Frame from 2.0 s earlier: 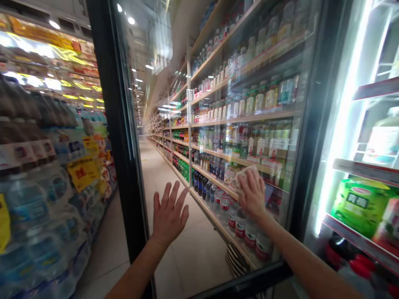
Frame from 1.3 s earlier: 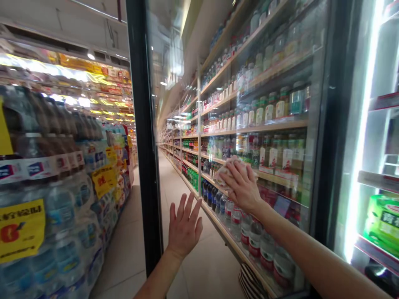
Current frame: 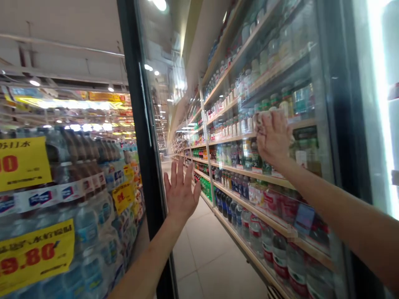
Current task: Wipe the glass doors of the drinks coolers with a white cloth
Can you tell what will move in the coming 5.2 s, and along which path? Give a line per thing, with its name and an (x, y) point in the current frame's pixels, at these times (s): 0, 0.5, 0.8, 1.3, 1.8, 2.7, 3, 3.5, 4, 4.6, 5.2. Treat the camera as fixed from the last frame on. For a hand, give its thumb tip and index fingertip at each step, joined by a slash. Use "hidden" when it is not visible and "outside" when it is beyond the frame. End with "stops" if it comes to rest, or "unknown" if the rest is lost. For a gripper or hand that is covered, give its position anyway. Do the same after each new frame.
white cloth: (272, 123) (258, 136) (284, 126) (278, 137) (245, 157) (232, 181) (252, 163) (243, 187) (259, 148) (261, 151) (260, 164)
black-framed glass cooler door: (234, 158) (226, 143) (227, 144) (230, 146) (231, 153) (235, 152) (236, 151) (232, 159) (233, 161) (230, 157) (229, 155)
right hand: (255, 137)/(259, 119) (250, 147)/(247, 129) (268, 136)/(272, 117) (265, 148)/(267, 130) (245, 169)/(237, 153) (233, 190)/(221, 177) (246, 178)/(243, 159) (244, 194)/(234, 178) (246, 164)/(249, 143) (252, 165)/(250, 146) (253, 178)/(249, 159)

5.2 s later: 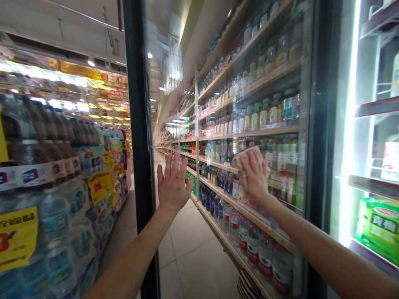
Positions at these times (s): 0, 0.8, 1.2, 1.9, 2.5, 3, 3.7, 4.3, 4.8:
white cloth: (250, 160) (276, 170) (289, 175) (247, 191) (257, 188) (232, 203) (255, 198) (250, 197) (231, 171)
left hand: (192, 177)/(188, 158) (191, 176)/(187, 158) (197, 193)/(197, 176) (197, 199)/(198, 183) (197, 200)/(198, 183) (197, 200)/(198, 182) (197, 200)/(199, 183) (198, 202)/(198, 185) (193, 218)/(196, 202)

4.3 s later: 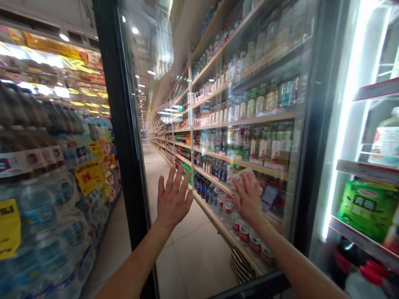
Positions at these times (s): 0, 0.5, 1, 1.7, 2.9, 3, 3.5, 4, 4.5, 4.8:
white cloth: (243, 183) (225, 158) (179, 145) (189, 124) (226, 136) (240, 134) (282, 132) (249, 159) (261, 170) (291, 171)
black-framed glass cooler door: (215, 140) (218, 141) (221, 137) (216, 129) (210, 122) (212, 125) (211, 138) (212, 139) (212, 135) (210, 133)
left hand: (190, 189)/(190, 172) (185, 205)/(188, 189) (160, 229)/(164, 212) (174, 188)/(175, 169) (183, 131)/(176, 107) (184, 133)/(177, 110) (196, 158)/(195, 138) (196, 161)/(195, 141) (198, 172)/(197, 153) (199, 175)/(199, 157)
right hand: (234, 196)/(232, 181) (212, 182)/(208, 166) (176, 177)/(165, 161) (195, 148)/(185, 132) (232, 142)/(225, 127) (237, 146)/(231, 131) (262, 144)/(270, 129) (249, 169)/(247, 153) (261, 174)/(263, 159) (276, 175)/(284, 162)

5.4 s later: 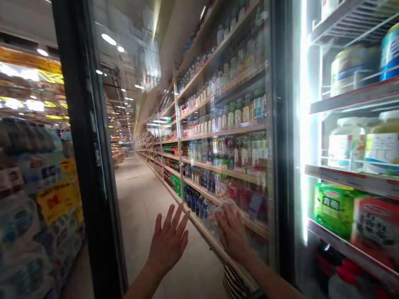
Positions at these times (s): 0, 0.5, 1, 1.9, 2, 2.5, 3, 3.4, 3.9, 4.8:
white cloth: (226, 213) (215, 214) (234, 198) (211, 219) (190, 237) (210, 225) (228, 216) (206, 229) (215, 214) (232, 200)
black-framed glass cooler door: (187, 149) (195, 154) stops
left hand: (189, 229)/(191, 211) (188, 229)/(191, 212) (185, 232)/(189, 214) (158, 265)/(155, 243) (159, 264)/(156, 243) stops
right hand: (229, 223)/(224, 207) (213, 224)/(206, 209) (220, 218)/(220, 201) (204, 236)/(198, 218) (196, 246)/(186, 230) (213, 235)/(205, 219) (227, 227)/(219, 213) (210, 240)/(200, 224) (208, 229)/(202, 214) (217, 218)/(218, 200)

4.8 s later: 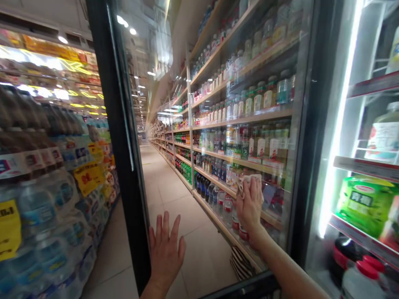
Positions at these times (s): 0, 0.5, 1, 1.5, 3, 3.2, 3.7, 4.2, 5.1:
white cloth: (249, 186) (226, 197) (232, 194) (246, 178) (213, 192) (226, 173) (219, 194) (227, 193) (169, 235)
black-framed glass cooler door: (213, 140) (210, 141) (214, 139) hidden (215, 137) (214, 138) (212, 140) (214, 139) (221, 141)
right hand: (233, 202)/(235, 185) (228, 206)/(225, 189) (229, 201)/(224, 185) (242, 191)/(239, 177) (213, 197)/(205, 184) (217, 193)/(211, 178) (219, 202)/(212, 187) (227, 196)/(219, 183) (169, 239)/(156, 235)

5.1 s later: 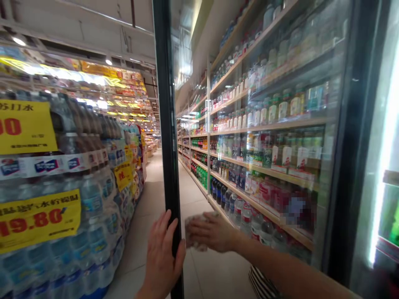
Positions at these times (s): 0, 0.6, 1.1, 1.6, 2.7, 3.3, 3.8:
white cloth: (198, 232) (202, 131) (237, 142) (281, 147) (265, 168) (302, 156) (278, 168)
black-framed glass cooler door: (252, 148) (250, 139) (244, 136) (236, 140) (235, 143) (238, 143) (239, 143)
left hand: (180, 236)/(178, 217) (195, 206)/(191, 187) (209, 170)/(207, 151) (212, 167)/(210, 148) stops
right hand: (199, 235)/(187, 230) (197, 158)/(188, 142) (234, 150)/(230, 134) (279, 157)/(277, 141) (265, 176)/(264, 159) (284, 167)/(289, 151) (261, 184)/(263, 167)

